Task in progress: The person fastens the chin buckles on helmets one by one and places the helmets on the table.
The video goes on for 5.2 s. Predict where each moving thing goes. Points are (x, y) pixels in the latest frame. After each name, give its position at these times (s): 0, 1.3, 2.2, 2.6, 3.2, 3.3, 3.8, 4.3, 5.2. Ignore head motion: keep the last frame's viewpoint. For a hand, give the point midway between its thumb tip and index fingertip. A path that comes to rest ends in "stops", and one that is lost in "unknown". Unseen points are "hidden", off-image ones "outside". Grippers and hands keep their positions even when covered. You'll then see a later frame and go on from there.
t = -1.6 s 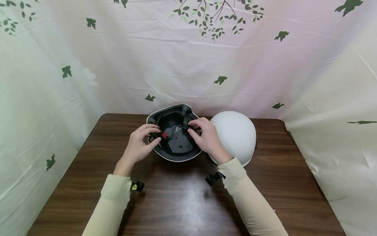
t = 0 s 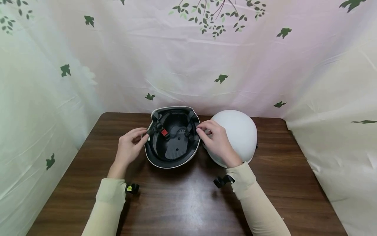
white helmet with chin strap: (173, 137) (178, 136) stops
left hand: (148, 133) (156, 140) (162, 145) (162, 146) (169, 130) (173, 130) (182, 130) (180, 130) (170, 127)
right hand: (200, 130) (197, 130) (193, 132) stops

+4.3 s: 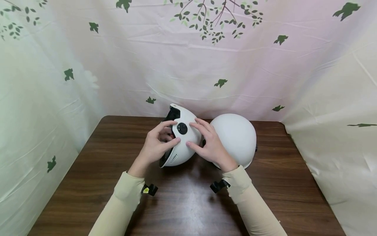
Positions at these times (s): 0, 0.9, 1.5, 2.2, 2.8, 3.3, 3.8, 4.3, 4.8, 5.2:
left hand: (180, 132) (171, 129) (162, 126) (158, 126) (153, 123) (153, 123) (151, 126) (152, 128) (153, 132) (155, 134)

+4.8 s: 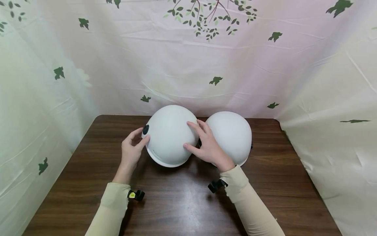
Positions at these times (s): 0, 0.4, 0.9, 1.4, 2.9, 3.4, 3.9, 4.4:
left hand: (148, 132) (149, 134) (152, 136) (153, 138) (168, 137) (167, 132) (176, 133) (206, 147)
right hand: (188, 134) (188, 135) (186, 137) (185, 139) (214, 128) (229, 128) stops

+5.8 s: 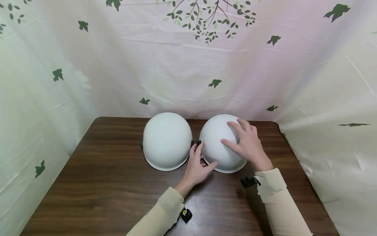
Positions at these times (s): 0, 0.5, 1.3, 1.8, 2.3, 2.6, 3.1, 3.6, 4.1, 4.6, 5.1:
white helmet with chin strap: (225, 143) (225, 144) (223, 142) (223, 140) (225, 138) (225, 137) (225, 137) (226, 137) (227, 136) stops
left hand: (213, 152) (211, 151) (205, 146) (203, 143) (205, 140) (205, 138) (207, 135) (210, 136) (212, 135) (215, 135) (219, 134)
right hand: (229, 133) (230, 134) (236, 129) (241, 127) (246, 125) (247, 125) (248, 126) (241, 127) (229, 132) (230, 132) (232, 131)

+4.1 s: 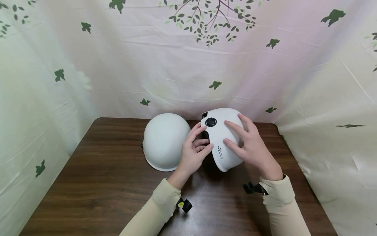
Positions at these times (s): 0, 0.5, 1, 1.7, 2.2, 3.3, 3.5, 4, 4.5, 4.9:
left hand: (213, 137) (215, 136) (219, 135) (215, 137) (209, 148) (203, 143) (203, 142) (203, 140) (204, 142) (204, 143)
right hand: (230, 133) (230, 133) (233, 133) (241, 133) (245, 132) (251, 131) (252, 132) stops

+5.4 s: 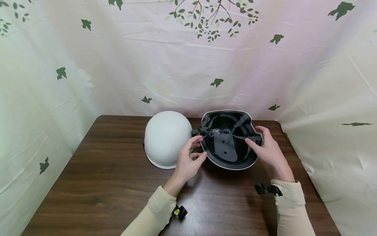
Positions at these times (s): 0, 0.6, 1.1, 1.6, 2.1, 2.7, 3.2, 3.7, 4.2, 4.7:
left hand: (206, 145) (204, 144) (204, 145) (203, 145) (204, 142) (205, 138) (205, 135) (203, 130) (202, 125) (205, 127)
right hand: (256, 132) (247, 124) (217, 127) (215, 126) (218, 126) (218, 124) (220, 122) (221, 125) (218, 127) (219, 128)

